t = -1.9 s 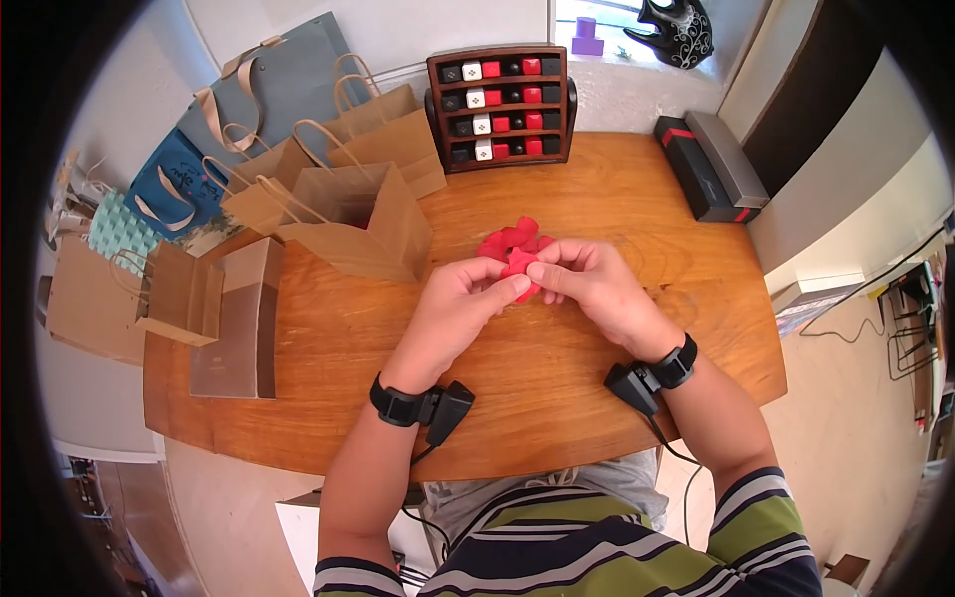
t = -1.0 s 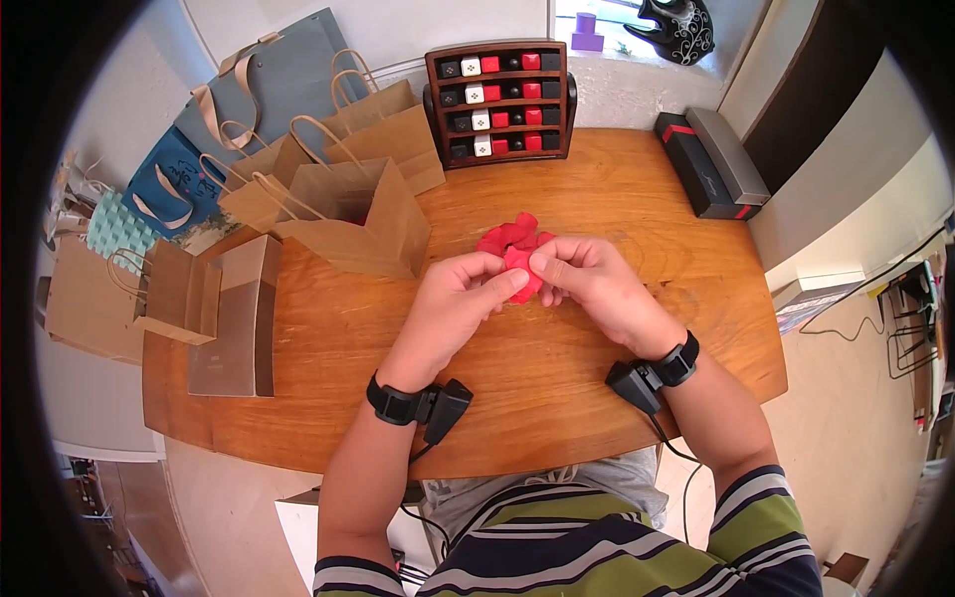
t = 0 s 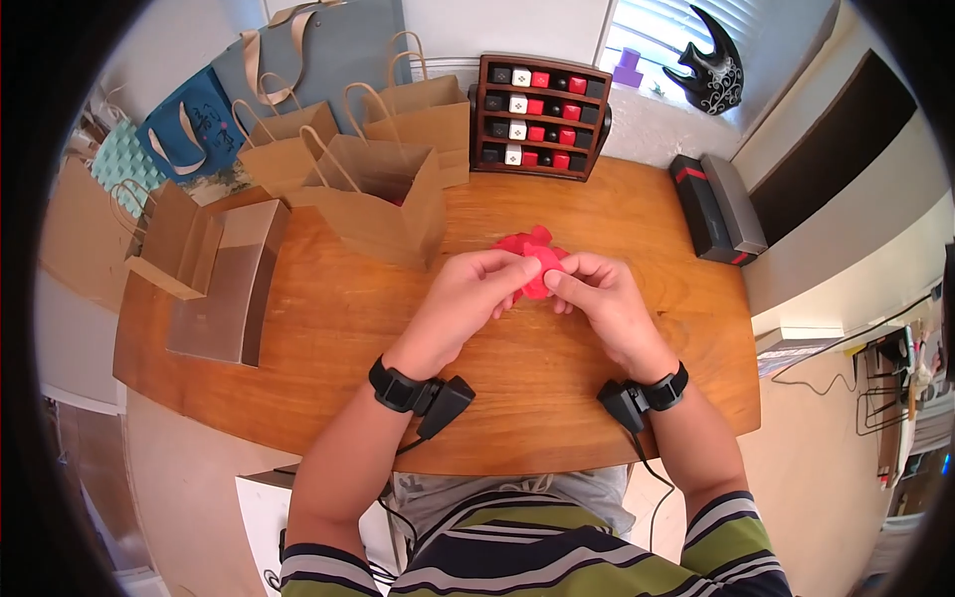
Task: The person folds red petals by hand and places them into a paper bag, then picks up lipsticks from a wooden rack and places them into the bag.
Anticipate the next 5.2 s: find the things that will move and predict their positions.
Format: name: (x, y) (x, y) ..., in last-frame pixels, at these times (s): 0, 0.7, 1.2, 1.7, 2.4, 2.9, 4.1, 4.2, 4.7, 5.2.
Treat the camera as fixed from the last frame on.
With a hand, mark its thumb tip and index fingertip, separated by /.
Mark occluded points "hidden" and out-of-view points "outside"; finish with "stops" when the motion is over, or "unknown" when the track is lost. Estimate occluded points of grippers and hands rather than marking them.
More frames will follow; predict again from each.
bunch of red petals: (542, 270) (397, 141) hidden hidden hidden hidden hidden hidden hidden hidden
bunch of red petals: hidden (542, 277) (542, 277) (542, 277) (545, 286) (560, 276) (552, 272) (552, 273) (566, 259) (557, 270)
left hand: (528, 260)/(536, 281) (509, 249)/(520, 262) (483, 236)/(501, 238) (490, 239)/(502, 243) (495, 238)/(508, 248) (528, 259)/(535, 275) (540, 280)/(543, 267) (540, 287)/(543, 272) (520, 279)/(534, 258) (525, 269)/(528, 261)
right hand: (550, 276)/(543, 281) (405, 144)/(420, 153) (559, 249)/(565, 245) (557, 295)/(557, 255) (548, 303)/(547, 274) (554, 294)/(558, 280) (556, 280)/(549, 269) (557, 280)/(551, 269) (572, 260)/(567, 252) (561, 271)/(557, 269)

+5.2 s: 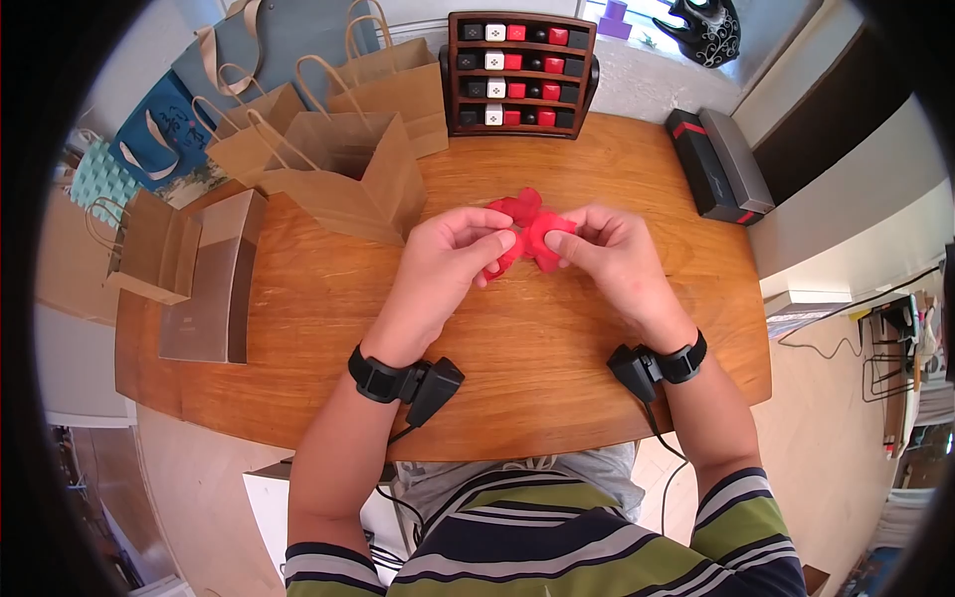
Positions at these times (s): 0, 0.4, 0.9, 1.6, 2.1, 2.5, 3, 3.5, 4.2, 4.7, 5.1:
bunch of red petals: (546, 234) (535, 253) (533, 251) (551, 223) (529, 251) (540, 243) (532, 233) (512, 227) (532, 247) (537, 262) (536, 249)
left hand: (510, 236)/(514, 227) (524, 249)/(528, 232) (526, 247)/(524, 228) (516, 236)/(517, 238) (507, 242)/(512, 224) (513, 249)/(531, 233) (536, 261)/(523, 221) (506, 226)/(515, 227) (536, 260)/(540, 260) (541, 272)/(543, 276) (531, 253)/(535, 266)
right hand: (550, 235)/(546, 234) (538, 251)/(533, 251) (542, 249)/(532, 248) (572, 218)/(559, 215) (546, 242)/(535, 242) (557, 233)/(544, 234) (584, 194)/(534, 226) (549, 237)/(538, 236) (545, 236)/(538, 243) (538, 250)/(532, 248) (550, 232)/(541, 239)

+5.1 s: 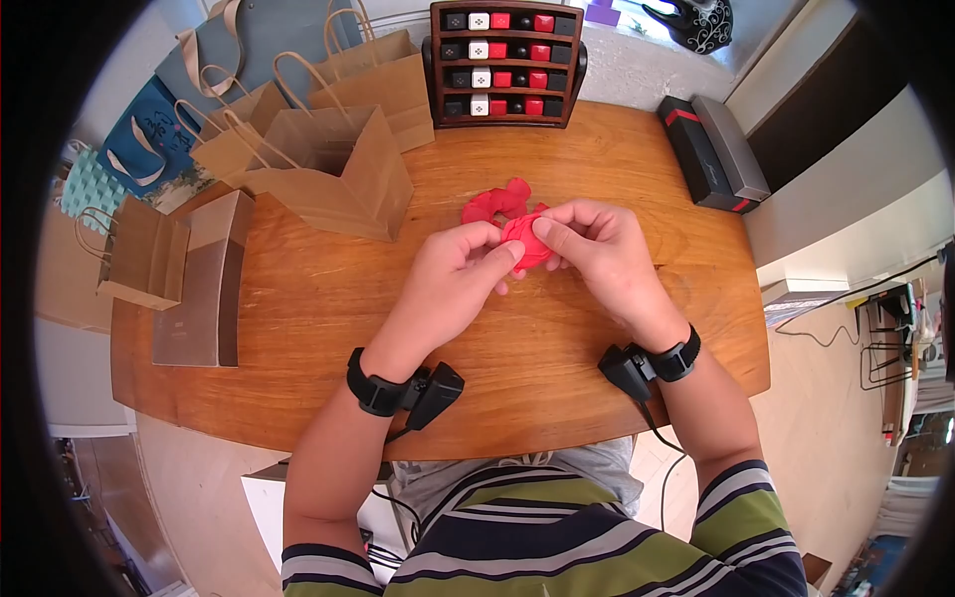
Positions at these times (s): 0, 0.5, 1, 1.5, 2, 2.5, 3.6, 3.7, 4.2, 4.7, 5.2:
bunch of red petals: (525, 240) (526, 237) (576, 431) hidden hidden hidden (520, 232) (516, 229) (523, 235) (458, 92) hidden
left hand: (520, 245)/(525, 258) (517, 240)/(523, 254) (558, 410)/(544, 395) (516, 438)/(512, 430) (520, 450)/(520, 451) (536, 455)/(548, 442) (507, 239)/(509, 241) (502, 237)/(506, 241) (511, 245)/(514, 254) (448, 190)/(468, 209) (447, 194)/(465, 213)
right hand: (539, 223)/(530, 230) (554, 205)/(546, 217) (564, 192)/(557, 209) (569, 191)/(560, 205) (566, 191)/(560, 207) (568, 190)/(561, 208) (578, 182)/(533, 213) (554, 205)/(526, 219) (531, 238)/(526, 234) (462, 93)/(465, 100) (437, 115)/(456, 113)

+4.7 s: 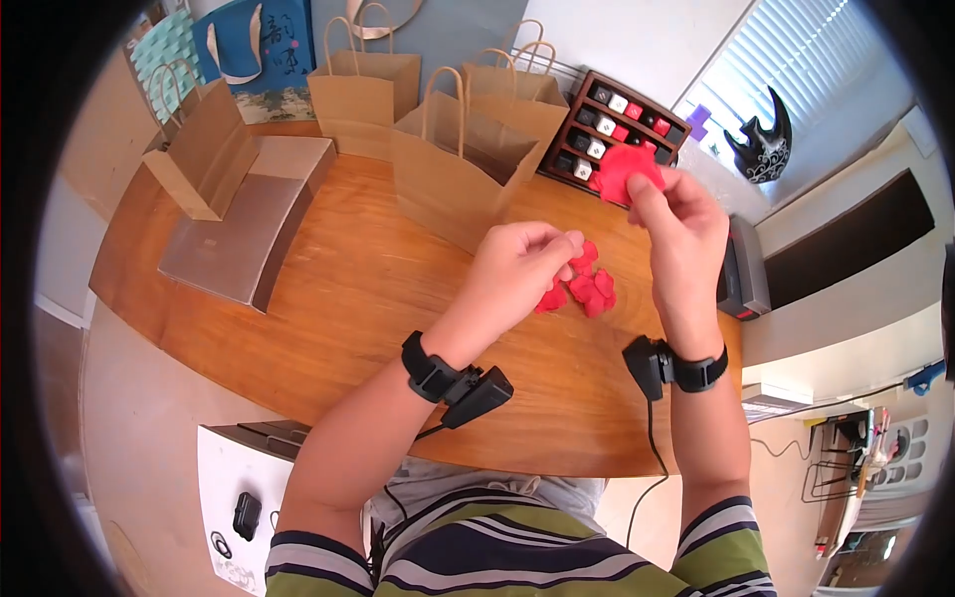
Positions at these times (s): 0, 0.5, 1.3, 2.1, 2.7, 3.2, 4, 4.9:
left hand: (579, 239)/(581, 259) (564, 239)/(568, 259) (548, 220)/(558, 241) (586, 255)/(583, 264) (587, 262)/(590, 283) (583, 299)/(589, 293) (583, 306)/(588, 281) (587, 297)/(599, 278)
right hand: (632, 177)/(627, 181) (600, 180)/(603, 182) (601, 321)/(612, 280) (613, 299)/(606, 298) (608, 305)/(597, 294) (609, 302)/(600, 287) (614, 306)/(608, 282) (617, 295)/(611, 296)

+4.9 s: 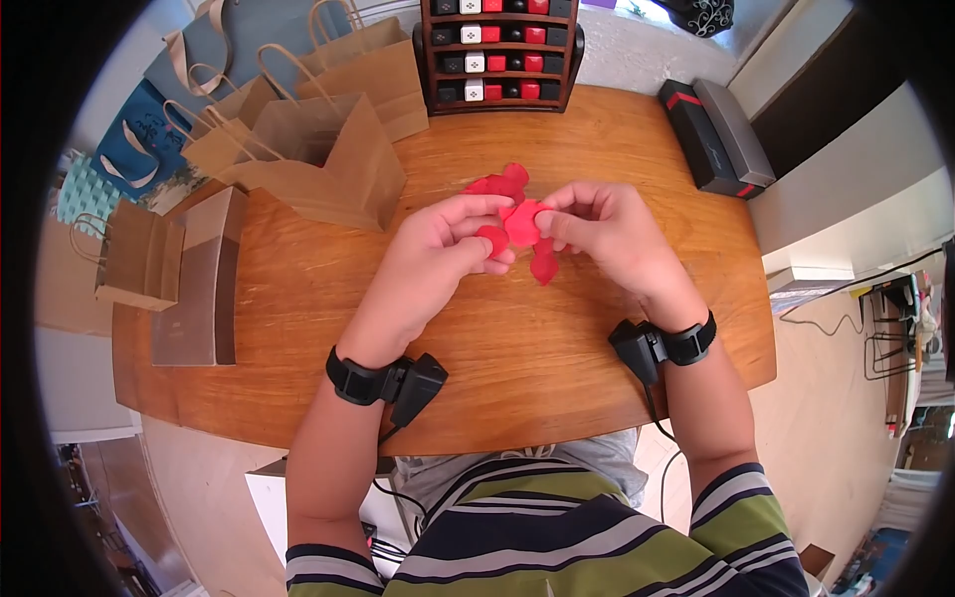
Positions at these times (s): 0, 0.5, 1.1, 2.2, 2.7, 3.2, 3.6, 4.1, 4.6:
left hand: (496, 237)/(512, 206) (474, 219)/(502, 185) (489, 219)/(513, 194) (500, 222)/(508, 233) (500, 222)/(510, 230) (507, 225)/(518, 221) (508, 235)/(519, 224) (494, 216)/(514, 221) (502, 211)/(519, 239)
right hand: (540, 220)/(538, 222) (532, 220)/(529, 222) (525, 230)/(520, 231) (529, 214)/(529, 217) (524, 225)/(526, 227) (530, 219)/(532, 223) (541, 206)/(537, 211) (534, 221)/(533, 229) (526, 242)/(529, 247)

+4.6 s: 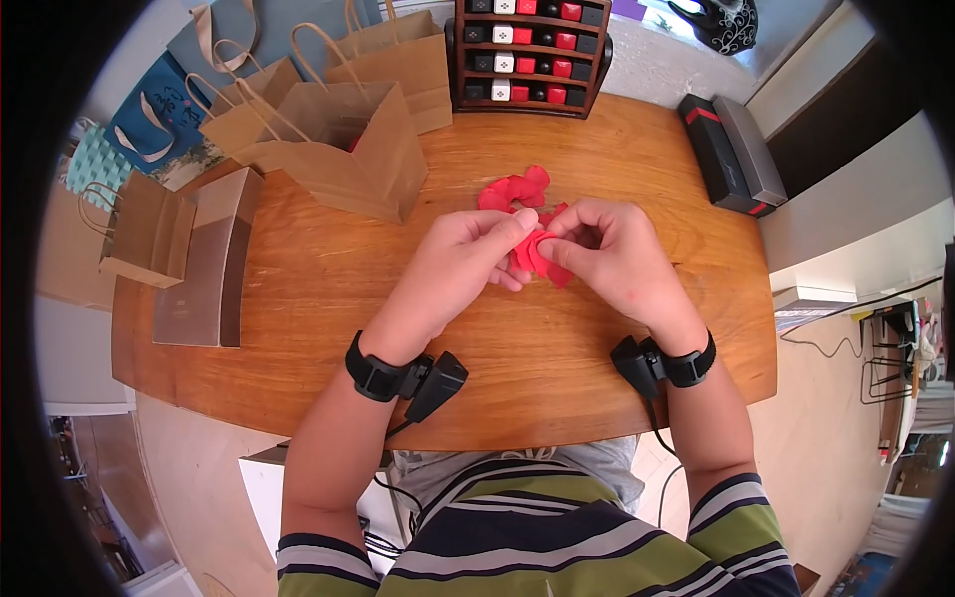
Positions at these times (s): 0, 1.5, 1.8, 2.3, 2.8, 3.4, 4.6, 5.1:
bunch of red petals: (534, 248) (537, 246) (530, 236) (531, 241) (540, 244) (545, 244) (553, 234) (555, 232)
left hand: (528, 211)/(540, 241) (536, 249)/(546, 230) (524, 237)/(535, 223) (528, 244)/(535, 228) (522, 220)/(534, 227) (534, 254)/(545, 229) (516, 227)/(531, 215) (515, 227)/(527, 214)
right hand: (548, 244)/(550, 249) (548, 229)/(552, 230) (586, 211)/(593, 207) (580, 250)/(592, 237) (555, 244)/(558, 241) (554, 245)/(552, 242) (552, 231)/(548, 237) (551, 229)/(548, 234)

